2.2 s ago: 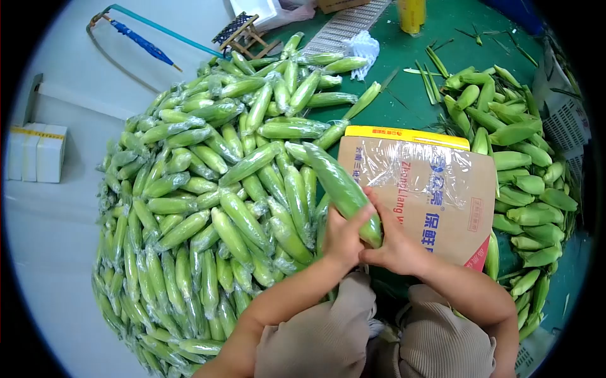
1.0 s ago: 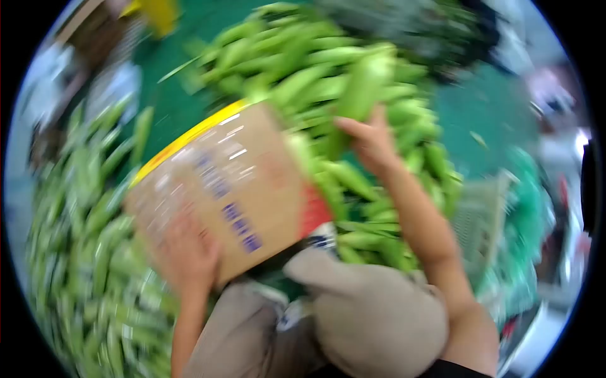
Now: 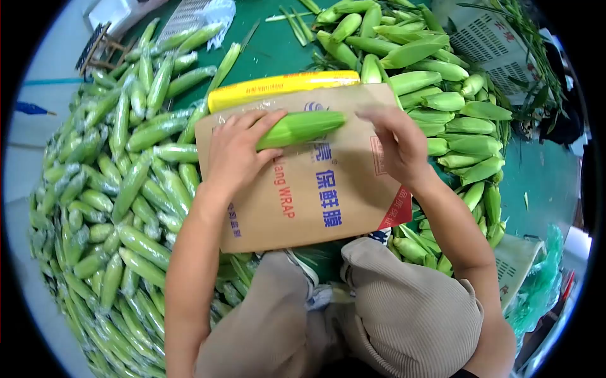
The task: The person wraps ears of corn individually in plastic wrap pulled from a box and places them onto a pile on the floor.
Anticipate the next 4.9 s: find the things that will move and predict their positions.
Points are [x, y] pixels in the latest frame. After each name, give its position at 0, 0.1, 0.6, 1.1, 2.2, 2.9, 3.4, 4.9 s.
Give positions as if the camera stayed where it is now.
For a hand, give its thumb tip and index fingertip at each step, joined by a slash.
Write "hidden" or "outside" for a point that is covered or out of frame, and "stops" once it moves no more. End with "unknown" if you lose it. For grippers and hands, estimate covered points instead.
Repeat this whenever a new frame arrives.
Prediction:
ear of corn in green husk: [289, 129] [289, 129] [291, 123] [276, 142] [285, 283] hidden hidden hidden
ear of corn in green husk: [432, 146] [432, 146] [432, 146] [432, 146] hidden hidden [423, 147] [277, 136]
clear plastic wrap on a yellow roll: [289, 109] [289, 109] [292, 115] [289, 108] [284, 123] stops
left hand: [274, 152]/[279, 111] [280, 150]/[282, 107] [217, 163]/[218, 160] [254, 125]/[235, 115] [276, 303]/[285, 258] [77, 201]/[80, 193] [294, 207]/[294, 177] [264, 180]/[234, 138]
right hand: [368, 127]/[360, 115] [313, 148]/[307, 116] [325, 147]/[319, 108] [296, 170]/[298, 118] [332, 313]/[302, 263] [369, 174]/[376, 145] [438, 154]/[434, 138] [308, 151]/[298, 112]

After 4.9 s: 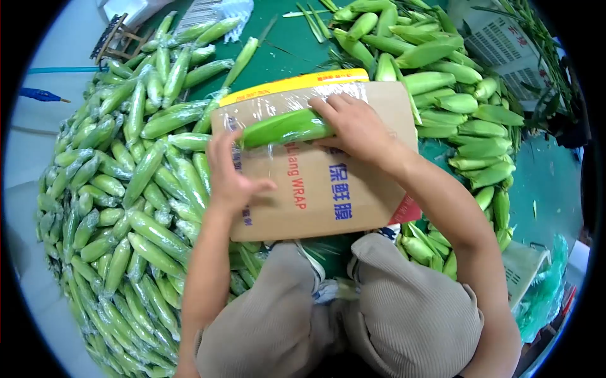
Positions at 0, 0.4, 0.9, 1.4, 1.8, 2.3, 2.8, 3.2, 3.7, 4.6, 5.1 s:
ear of corn in green husk: [292, 128] [279, 141] [282, 193] [306, 135] [339, 251] [257, 278] [128, 226] hidden hidden hidden hidden
ear of corn in green husk: hidden hidden hidden hidden hidden hidden hidden [441, 251] [439, 271] [301, 145] [301, 144]
clear plastic wrap on a yellow roll: [298, 113] [303, 113] [300, 124] [306, 103] [301, 143] [298, 133] [298, 133] [298, 133] [298, 133] [309, 121] [311, 118]
left hand: [277, 170]/[250, 128] [259, 165]/[255, 159] [293, 197]/[279, 179] [286, 142]/[302, 112] [317, 269]/[327, 244] [261, 277]/[261, 245] [113, 212]/[116, 195] [278, 217]/[276, 188] [312, 226]/[315, 199] [289, 164]/[295, 124] [293, 163]/[298, 124]
right hand: [322, 144]/[313, 106] [330, 151]/[326, 117] [330, 197]/[319, 158] [300, 160]/[311, 136] [292, 173]/[271, 143] [321, 283]/[304, 247] [284, 269]/[270, 235] [420, 257]/[435, 242] [427, 284]/[449, 266] [418, 154]/[421, 147] [371, 174]/[394, 147]

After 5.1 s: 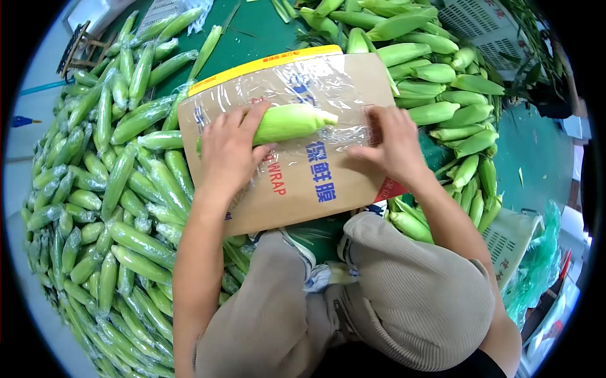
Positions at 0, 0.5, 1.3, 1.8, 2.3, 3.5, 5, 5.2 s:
ear of corn in green husk: [273, 126] [261, 127] [278, 177] [240, 110] [325, 260] hidden hidden hidden
ear of corn in green husk: hidden hidden hidden hidden hidden hidden [274, 146] [267, 134]
clear plastic wrap on a yellow roll: [282, 99] [267, 92] [266, 112] [266, 78] [251, 136] [293, 125] [275, 105] [267, 107]
left hand: [267, 148]/[267, 104] [270, 146]/[265, 99] [279, 183]/[267, 162] [262, 116]/[271, 84] [306, 287]/[314, 264] [256, 195]/[246, 168] [276, 173]/[268, 126] [248, 190]/[231, 169]
right hand: [352, 150]/[373, 120] [291, 137]/[287, 106] [300, 179]/[286, 136] [273, 128]/[276, 97] [267, 156]/[244, 128] [422, 218]/[438, 203] [311, 149]/[293, 118] [311, 150]/[293, 113]

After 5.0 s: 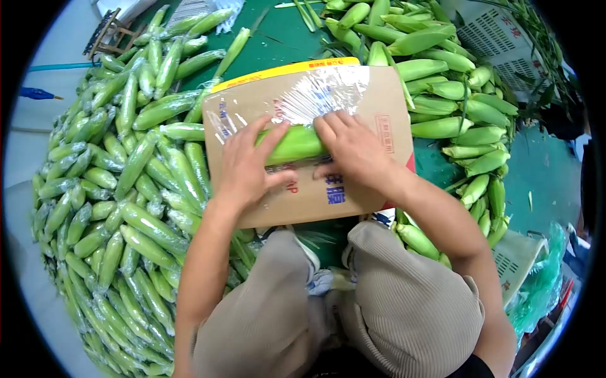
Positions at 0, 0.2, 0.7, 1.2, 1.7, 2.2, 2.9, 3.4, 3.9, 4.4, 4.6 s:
ear of corn in green husk: [292, 145] [286, 134] [294, 186] [271, 120] [315, 270] [236, 241] hidden hidden hidden hidden hidden
ear of corn in green husk: hidden hidden hidden hidden hidden hidden [440, 182] [373, 134] [305, 123] [298, 130] [298, 129]
clear plastic wrap on a yellow roll: [295, 109] [288, 110] [287, 119] [285, 91] [287, 131] [296, 123] [296, 123] [296, 123] [296, 105] stops
left hand: [291, 170]/[287, 126] [262, 185]/[249, 163] [281, 191]/[275, 178] [280, 124]/[290, 93] [310, 292]/[319, 267] [198, 234]/[205, 206] [237, 191]/[230, 171] [292, 165]/[274, 136] [279, 142]/[282, 105] [273, 148]/[273, 113] [274, 152]/[273, 115]
right hand: [325, 152]/[311, 120] [326, 153]/[312, 116] [324, 204]/[312, 161] [294, 134]/[299, 108] [284, 141]/[269, 111] [284, 283]/[273, 259] [437, 183]/[442, 169] [377, 154]/[377, 109] [362, 175]/[345, 166] [372, 165]/[361, 142] [386, 158]/[378, 146]

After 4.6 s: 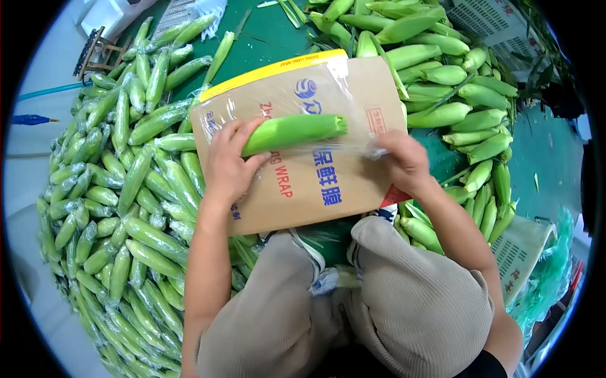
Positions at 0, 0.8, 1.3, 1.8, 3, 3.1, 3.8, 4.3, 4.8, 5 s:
ear of corn in green husk: [286, 132] [275, 130] [270, 166] [249, 88] [294, 259] [242, 255] hidden hidden hidden hidden
ear of corn in green husk: hidden hidden hidden hidden hidden hidden [473, 135] [473, 111] [274, 145] [278, 139]
clear plastic wrap on a yellow roll: [289, 104] [280, 104] [281, 111] [277, 78] [287, 124] stops
left hand: [264, 157]/[258, 120] [224, 160]/[221, 155] [286, 180]/[273, 153] [265, 121]/[258, 78] [275, 268]/[272, 221] [179, 260]/[174, 219] [193, 177]/[180, 161] [271, 184]/[260, 159] [276, 166]/[269, 122] [281, 162]/[273, 118]
right hand: [380, 154]/[370, 142] [315, 149]/[299, 114] [309, 176]/[291, 138] [279, 104]/[275, 73] [340, 268]/[331, 244] [305, 267]/[293, 233] [449, 147]/[456, 125] [476, 132]/[487, 107] [356, 163]/[330, 130] [355, 168]/[338, 157]

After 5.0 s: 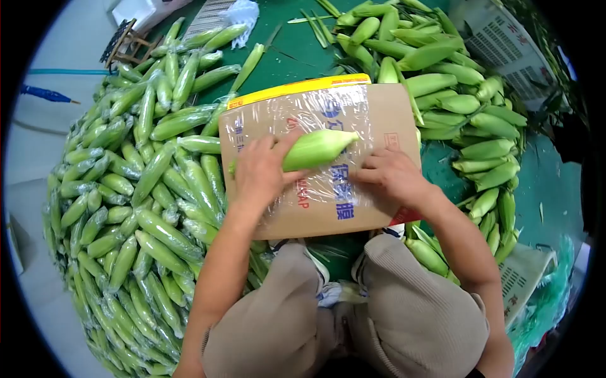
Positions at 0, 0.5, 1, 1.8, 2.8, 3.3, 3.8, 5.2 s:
ear of corn in green husk: [301, 153] [291, 150] [320, 145] [305, 186] [327, 215] [315, 264] [72, 288] hidden
clear plastic wrap on a yellow roll: [308, 128] [301, 119] [311, 120] [304, 131] [303, 146] [299, 142] stops
left hand: [301, 174]/[299, 133] [297, 175]/[269, 122] [254, 188]/[240, 180] [285, 200]/[280, 185] [306, 239]/[314, 216] [286, 283]/[297, 254] [72, 282]/[74, 264] [312, 215]/[315, 189]
right hand: [369, 187]/[355, 175] [313, 159]/[308, 123] [355, 165]/[353, 130] [343, 204]/[335, 160] [294, 167]/[275, 138] [349, 286]/[344, 261] [248, 283]/[198, 229] [357, 126]/[361, 105]

